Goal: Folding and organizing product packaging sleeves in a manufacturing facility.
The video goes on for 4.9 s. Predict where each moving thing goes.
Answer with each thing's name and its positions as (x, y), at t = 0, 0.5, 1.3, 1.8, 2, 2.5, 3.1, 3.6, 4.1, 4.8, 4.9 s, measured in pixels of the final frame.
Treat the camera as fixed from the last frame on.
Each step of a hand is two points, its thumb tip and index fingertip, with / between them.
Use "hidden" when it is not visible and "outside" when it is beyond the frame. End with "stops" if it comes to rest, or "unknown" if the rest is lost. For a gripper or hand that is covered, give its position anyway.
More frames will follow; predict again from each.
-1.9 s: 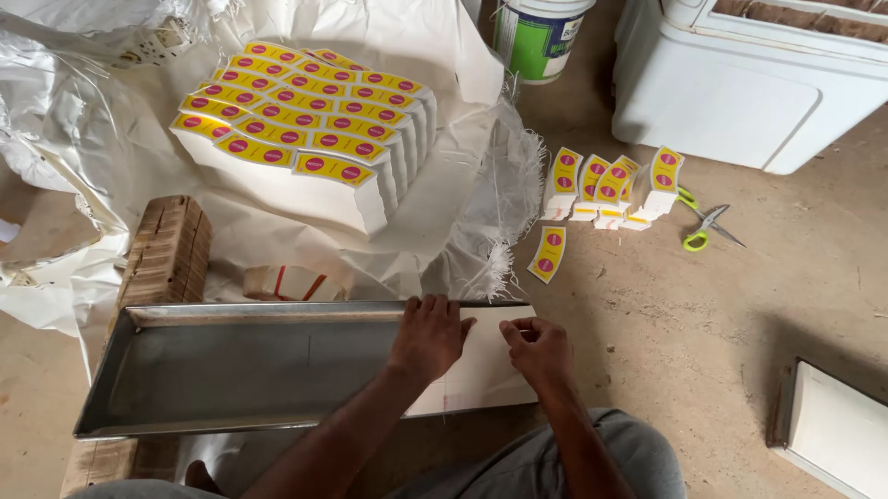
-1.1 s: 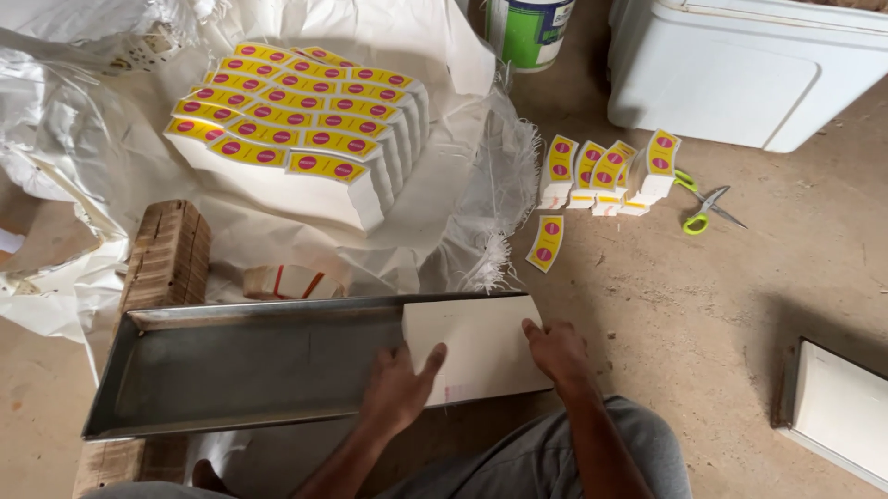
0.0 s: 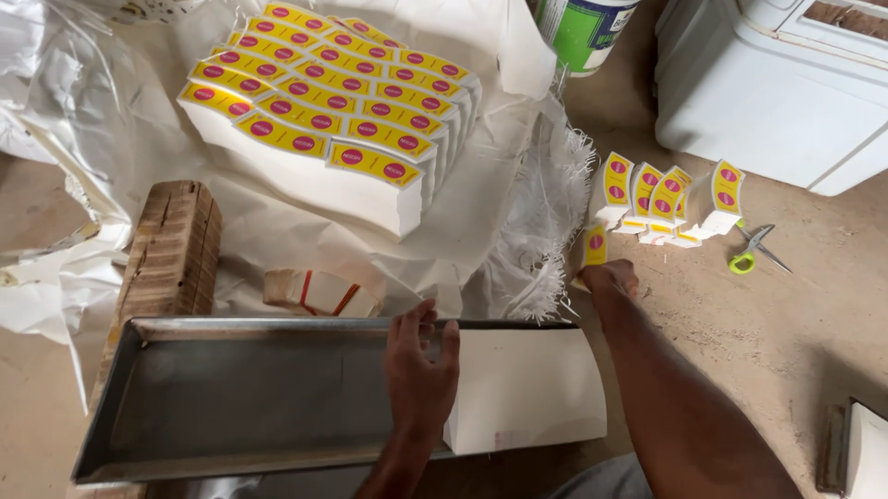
single yellow paper sleeve: (594, 251) (510, 389) (434, 399) (483, 366) (480, 370) (484, 387) (448, 402) hidden hidden hidden hidden
left hand: (453, 323)/(434, 301) (481, 336)/(472, 320) (406, 307)/(418, 302) (435, 323)/(430, 315) (442, 327)/(432, 319) (463, 388)/(451, 368) (440, 410)/(432, 411) (467, 405)/(451, 415) (450, 361)/(439, 362) (431, 326)/(424, 335) (430, 323)/(424, 329)
right hand: (575, 278)/(613, 279) (522, 386)/(516, 386) (458, 451)/(450, 434) (521, 380)/(517, 365) (582, 342)/(544, 350) (515, 339)/(515, 336) (598, 355)/(598, 358) (597, 354)/(599, 357) (631, 339)/(625, 346) (729, 186)/(731, 231) (723, 189)/(722, 230)

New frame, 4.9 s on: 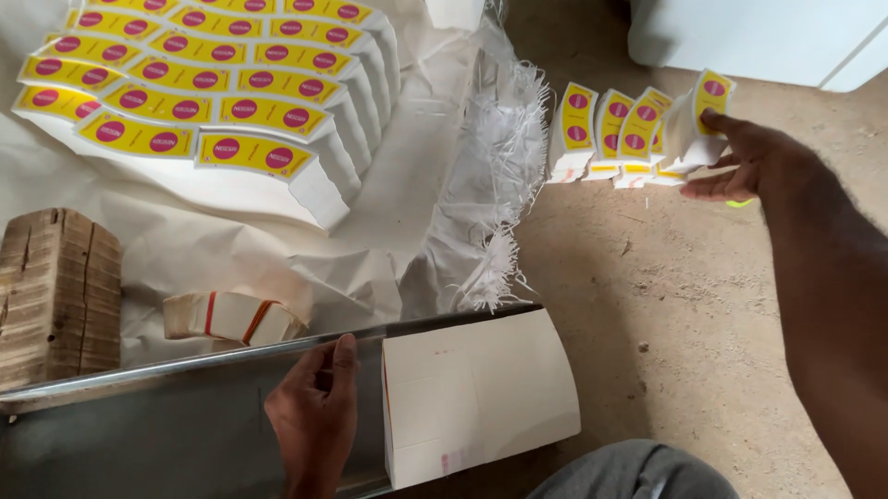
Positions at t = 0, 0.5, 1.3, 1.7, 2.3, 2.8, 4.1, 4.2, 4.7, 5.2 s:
stack of yellow paper sleeves: (701, 119) (696, 117) (698, 120) (699, 116) (724, 105) (779, 173) outside outside outside outside
single yellow paper sleeve: hidden hidden hidden hidden hidden (743, 127) (655, 247) stops
left hand: (349, 341)/(348, 345) (349, 340)/(349, 343) (665, 137)/(639, 138) (692, 93)/(668, 119) (718, 122)/(691, 116) (749, 197)/(679, 143) outside outside outside outside
right hand: (702, 117)/(707, 165) (693, 114)/(702, 152) (692, 117)/(699, 144) (702, 92)/(697, 117) (710, 96)/(709, 108) (787, 160)/(755, 144) outside outside outside outside

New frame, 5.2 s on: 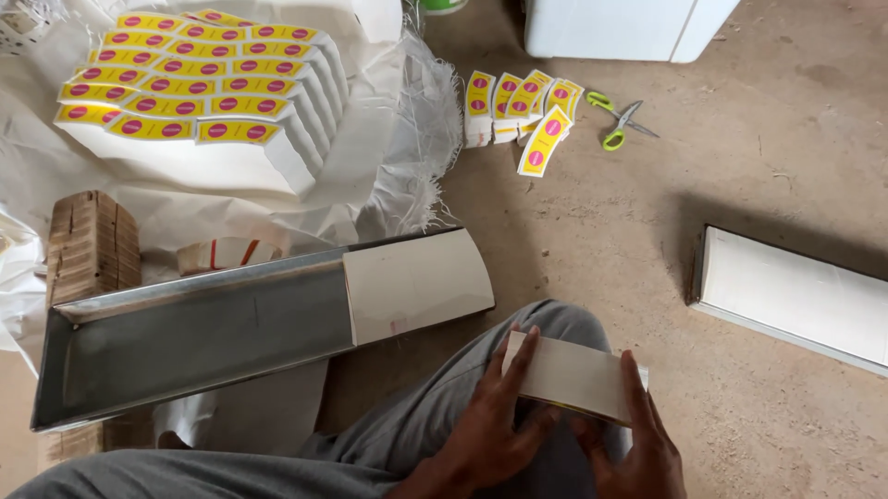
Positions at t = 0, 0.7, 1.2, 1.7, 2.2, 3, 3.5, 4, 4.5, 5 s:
stack of yellow paper sleeves: (572, 377) (571, 370) (573, 375) (571, 373) (556, 357) (276, 287) (318, 295) (323, 302) (342, 311) (345, 318)
left hand: (558, 414)/(534, 328) (515, 403)/(528, 322) (534, 421)/(530, 324) (563, 416)/(527, 321) (539, 393)/(486, 286) (301, 306)/(236, 291) (347, 336)/(282, 301) (350, 335)/(296, 303) (364, 242)/(353, 254) (368, 252)/(361, 250)
right hand: (574, 413)/(632, 347) (564, 407)/(632, 340) (557, 419)/(635, 360) (560, 416)/(636, 351) (573, 381)/(635, 321) (347, 312)/(355, 313) (285, 269)/(329, 251) (298, 278)/(341, 244) (413, 258)/(420, 254) (395, 270)/(407, 253)

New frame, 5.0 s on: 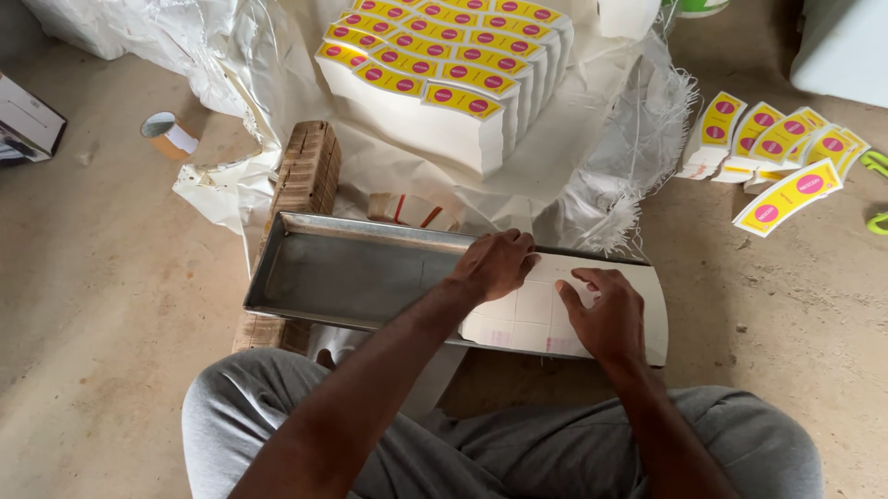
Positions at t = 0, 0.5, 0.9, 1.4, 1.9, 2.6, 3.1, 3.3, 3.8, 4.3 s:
left hand: (537, 257)/(528, 251) (536, 246)/(509, 253) (530, 244)/(509, 262) (522, 290)/(515, 248) (478, 256)/(452, 233) (476, 267)/(460, 252) (475, 264)/(465, 261) (477, 262)/(466, 261) (466, 253)/(456, 246) (480, 270)/(462, 250)
right hand: (560, 284)/(576, 271) (575, 276)/(590, 269) (580, 273)/(595, 266) (508, 331)/(554, 260) (571, 279)/(599, 259) (633, 281)/(656, 275) (650, 292)/(665, 313) (638, 292)/(656, 321) (660, 315)/(665, 328) (643, 324)/(651, 345)

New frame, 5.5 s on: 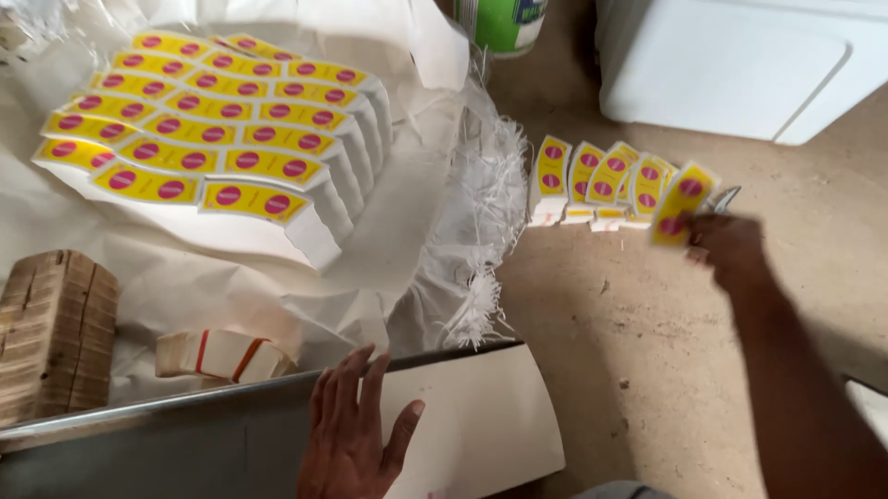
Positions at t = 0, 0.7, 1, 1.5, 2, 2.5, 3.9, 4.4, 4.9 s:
single yellow paper sleeve: (683, 205) (647, 178) (653, 177) (657, 169) (713, 183) hidden hidden hidden hidden
stack of yellow paper sleeves: (648, 191) (644, 189) (650, 186) (653, 179) (701, 194) outside outside outside outside
left hand: (414, 399)/(378, 351) (415, 395)/(376, 344) (413, 393)/(372, 344) (421, 392)/(375, 341) (423, 398)/(376, 344) outside/(542, 442) outside outside outside
right hand: (690, 223)/(686, 222) (639, 176)/(649, 192) (647, 170)/(656, 189) (647, 157)/(648, 182) (694, 178)/(696, 183) outside/(636, 455) outside outside outside

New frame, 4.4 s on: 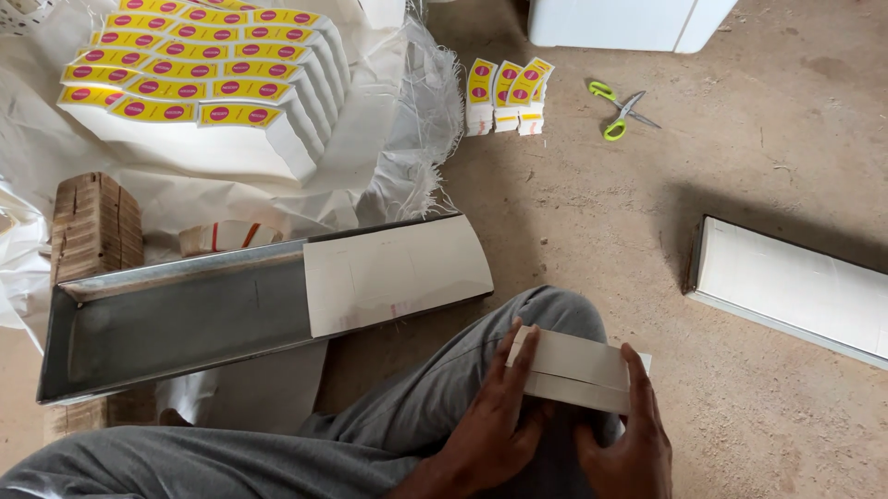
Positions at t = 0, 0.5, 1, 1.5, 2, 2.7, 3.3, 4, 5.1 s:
stack of yellow paper sleeves: (576, 370) (576, 368) (582, 371) (575, 364) (579, 366) (578, 371) (580, 361) (572, 364) (259, 228)
left hand: (549, 409)/(535, 327) (573, 416)/(533, 323) (571, 418)/(527, 320) (561, 400)/(529, 318) (549, 391)/(538, 326) (568, 406)/(528, 316) (559, 395)/(542, 317) (547, 403)/(530, 316) (295, 265)/(215, 224)
right hand: (576, 411)/(632, 338) (564, 416)/(637, 340) (620, 401)/(701, 370) (581, 405)/(632, 336) (601, 415)/(639, 343) (557, 408)/(641, 351) (555, 395)/(635, 341) (562, 395)/(630, 343) (326, 413)/(320, 360)

